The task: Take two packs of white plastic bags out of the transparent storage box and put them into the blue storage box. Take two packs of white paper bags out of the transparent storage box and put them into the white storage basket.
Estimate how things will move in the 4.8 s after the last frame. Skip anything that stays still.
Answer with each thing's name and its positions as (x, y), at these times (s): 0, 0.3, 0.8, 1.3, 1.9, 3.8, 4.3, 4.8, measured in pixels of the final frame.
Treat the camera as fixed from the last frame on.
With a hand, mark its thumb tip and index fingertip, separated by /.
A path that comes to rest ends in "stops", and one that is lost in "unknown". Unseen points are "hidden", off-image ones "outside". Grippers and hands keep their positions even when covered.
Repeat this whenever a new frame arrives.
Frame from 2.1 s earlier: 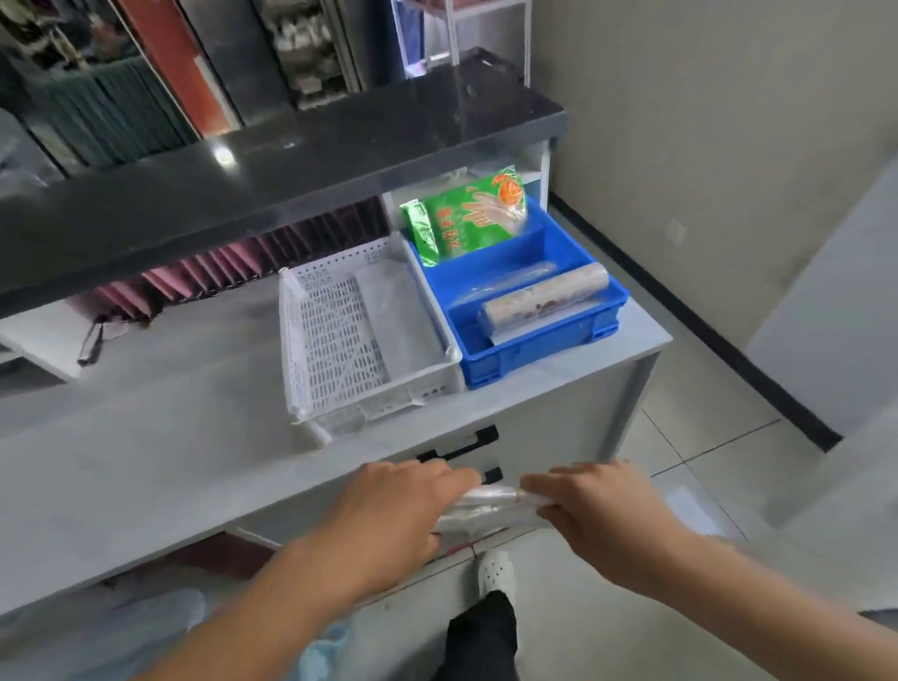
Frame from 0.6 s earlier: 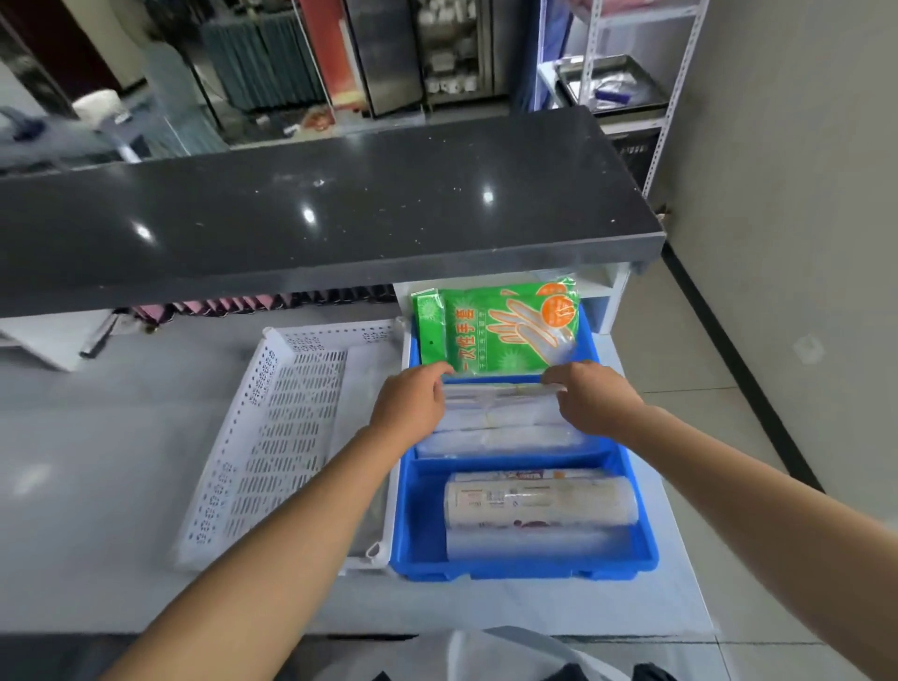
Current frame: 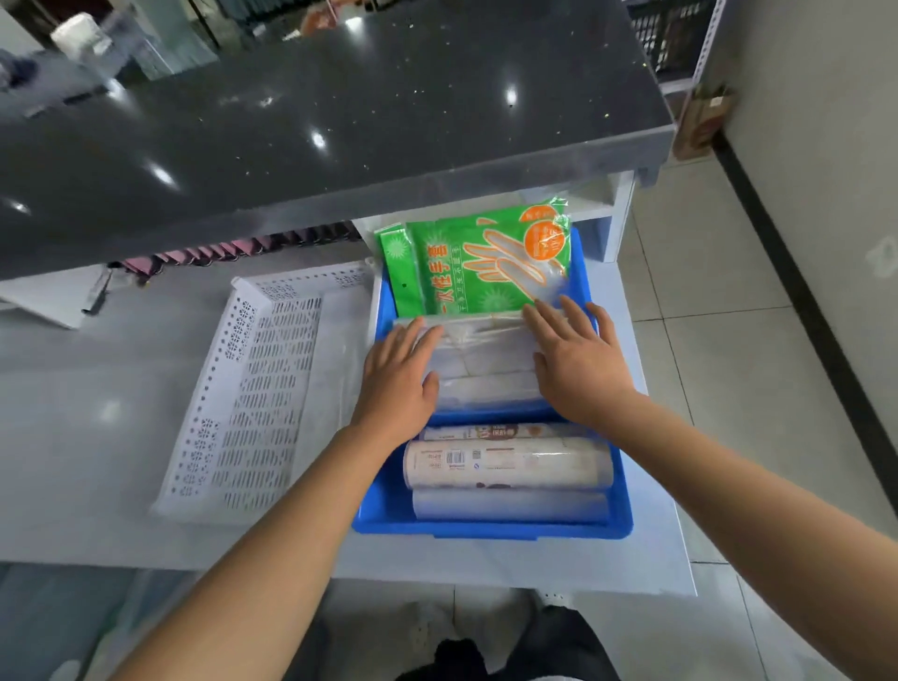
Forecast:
rubber-banded bundle of white bags: hidden hidden (158, 637) (158, 637) (179, 620) (201, 519) (176, 544) (120, 582)
rubber-banded bundle of white bags: hidden hidden outside outside outside (148, 669) outside outside
left hand: (430, 370)/(434, 324) (405, 393)/(385, 336) outside outside outside outside outside outside
right hand: (541, 351)/(531, 303) (504, 364)/(511, 312) outside outside outside (8, 613)/outside outside outside

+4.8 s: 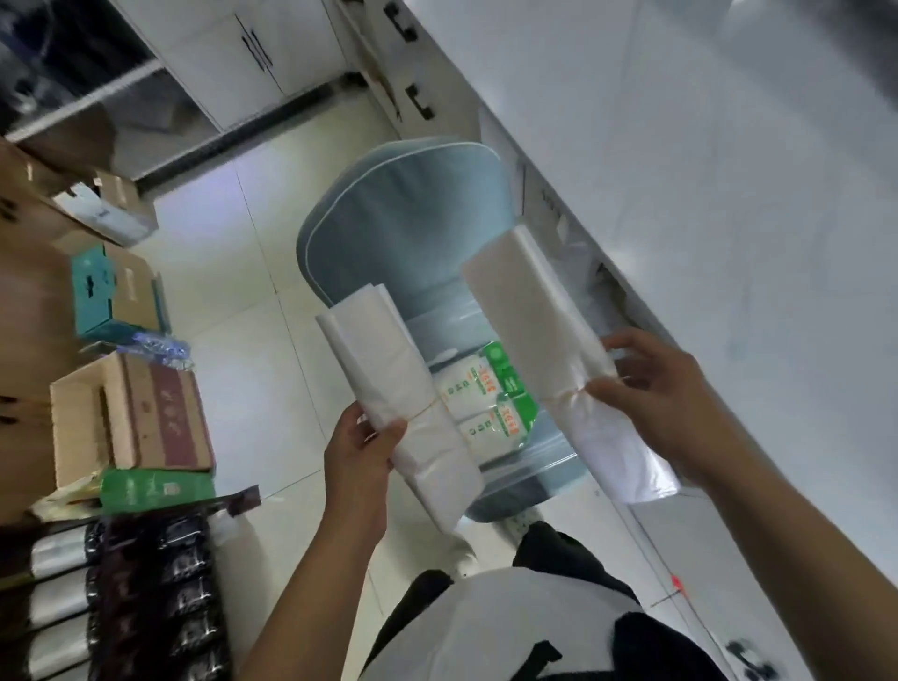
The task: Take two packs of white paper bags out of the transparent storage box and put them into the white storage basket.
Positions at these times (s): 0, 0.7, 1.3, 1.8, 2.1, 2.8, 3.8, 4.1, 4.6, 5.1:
rubber-banded bundle of white bags: (567, 372) outside outside hidden hidden outside outside outside hidden hidden
rubber-banded bundle of white bags: (403, 409) (643, 647) outside outside outside outside outside outside outside outside
left hand: (405, 424)/(389, 398) outside/(644, 643) unknown
right hand: (584, 386)/(590, 352) outside unknown

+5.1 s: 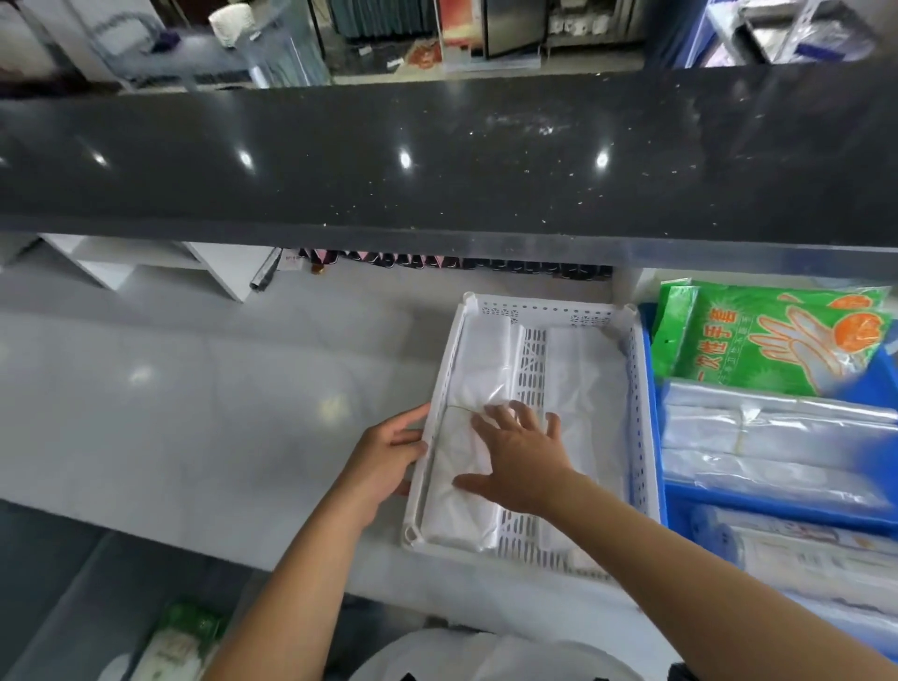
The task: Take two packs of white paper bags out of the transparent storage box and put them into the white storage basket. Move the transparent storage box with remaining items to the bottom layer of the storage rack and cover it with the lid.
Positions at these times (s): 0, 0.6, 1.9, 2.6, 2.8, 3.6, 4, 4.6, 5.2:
transparent storage box: (161, 618) (161, 618) (161, 618) (142, 670) outside outside outside outside outside
left hand: (423, 447)/(437, 403) (418, 447)/(437, 404) outside outside outside outside outside outside outside
right hand: (453, 475)/(472, 409) (456, 497)/(477, 418) outside outside (133, 666)/(158, 634) (90, 642)/(142, 629) outside outside unknown

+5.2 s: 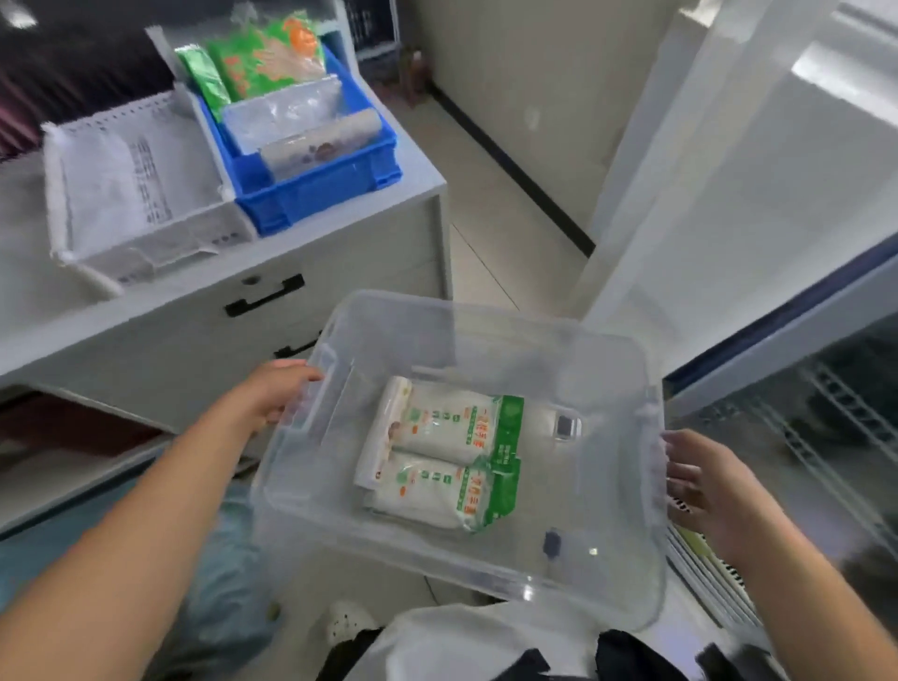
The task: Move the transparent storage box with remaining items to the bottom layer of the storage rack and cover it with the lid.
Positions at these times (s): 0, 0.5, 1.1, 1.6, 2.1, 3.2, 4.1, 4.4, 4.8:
transparent storage box: (470, 452) (604, 300) (592, 89) (580, 22) outside outside outside outside outside
left hand: (320, 382)/(319, 373) (488, 175)/(478, 183) (546, 35)/(528, 54) outside/(471, 13) outside/(404, 12) outside outside outside outside
right hand: (655, 438)/(643, 456) (850, 365)/(794, 371) (755, 120)/(730, 145) (696, 14)/(688, 26) outside outside outside outside outside

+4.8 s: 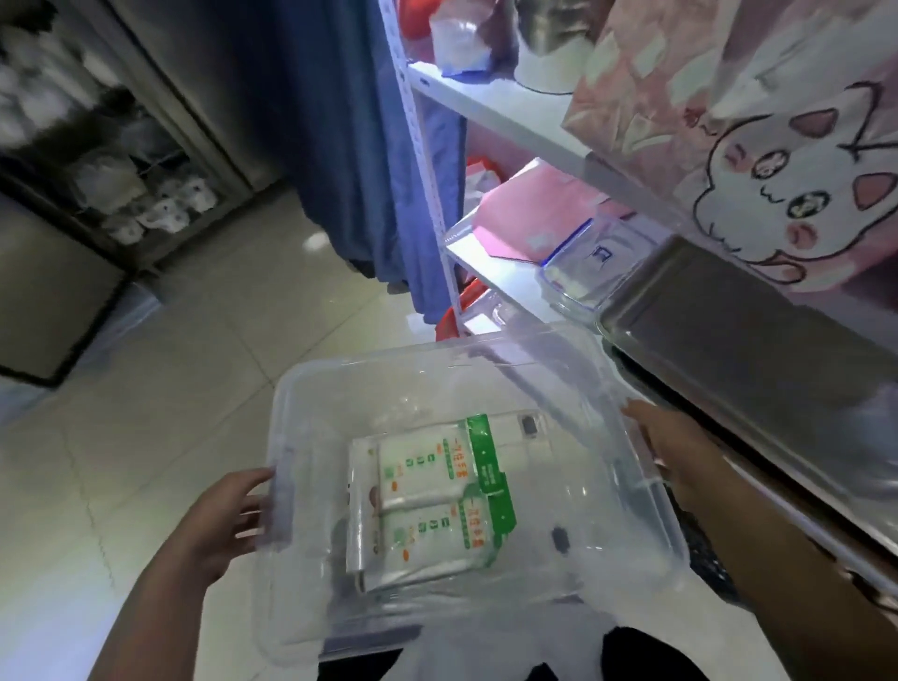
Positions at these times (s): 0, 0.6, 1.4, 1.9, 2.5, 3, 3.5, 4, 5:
transparent storage box: (466, 491) (438, 406) (469, 431) (458, 449) stops
transparent box lid: hidden (537, 346) (537, 346) (544, 350) (478, 403) (466, 440) stops
left hand: (274, 476)/(281, 481) (384, 365)/(392, 359) (442, 379)/(444, 360) (519, 363)/(529, 348) (464, 367)/(465, 350) (484, 372)/(495, 362) (451, 411)/(459, 389) (438, 380)/(430, 357) (471, 429)/(482, 407)
right hand: (618, 404)/(613, 416) (519, 496)/(518, 500) (545, 485)/(556, 493) (518, 477)/(541, 465) (544, 460)/(590, 472) (539, 469)/(559, 460) (490, 457)/(511, 443) (487, 464)/(506, 450) (487, 462)/(507, 450)

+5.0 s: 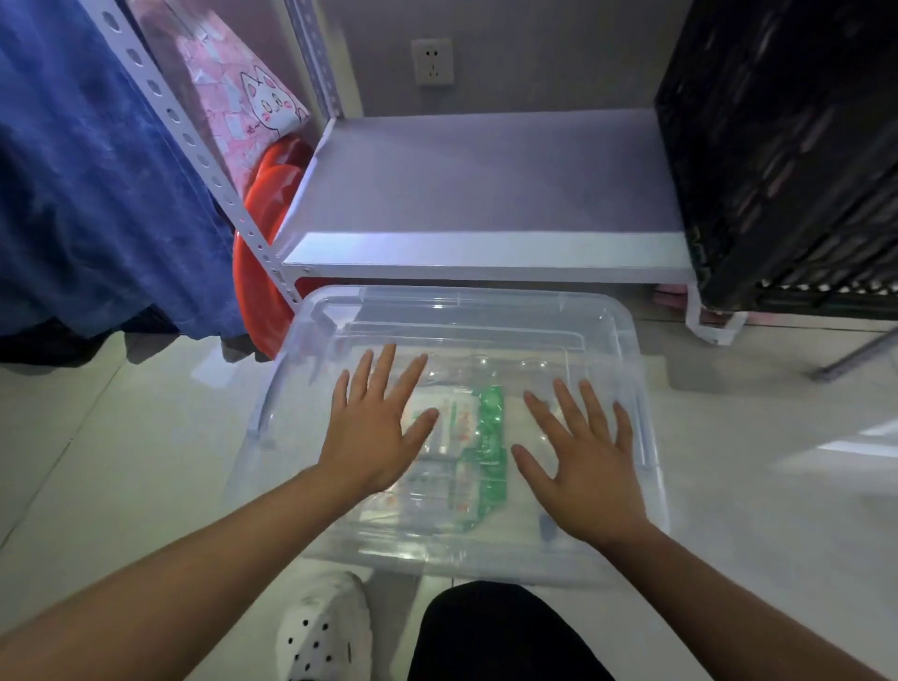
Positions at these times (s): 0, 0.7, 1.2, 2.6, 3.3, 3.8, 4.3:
transparent storage box: (452, 452) (452, 452) (452, 452) (470, 380) (505, 226) (509, 178) (503, 140)
transparent box lid: (452, 424) (434, 419) (425, 419) (472, 327) (529, 127) outside outside
left hand: (434, 407)/(422, 356) (483, 452)/(480, 402) (486, 451)/(481, 401) (122, 438)/(170, 389) (272, 391)/(206, 222) (351, 116)/(332, 56) (371, 73)/(354, 25)
right hand: (519, 443)/(529, 396) (644, 430)/(643, 430) (608, 416)/(636, 413) (794, 486)/(800, 413) (704, 391)/(701, 334) (636, 157)/(672, 57) (585, 129)/(641, 0)

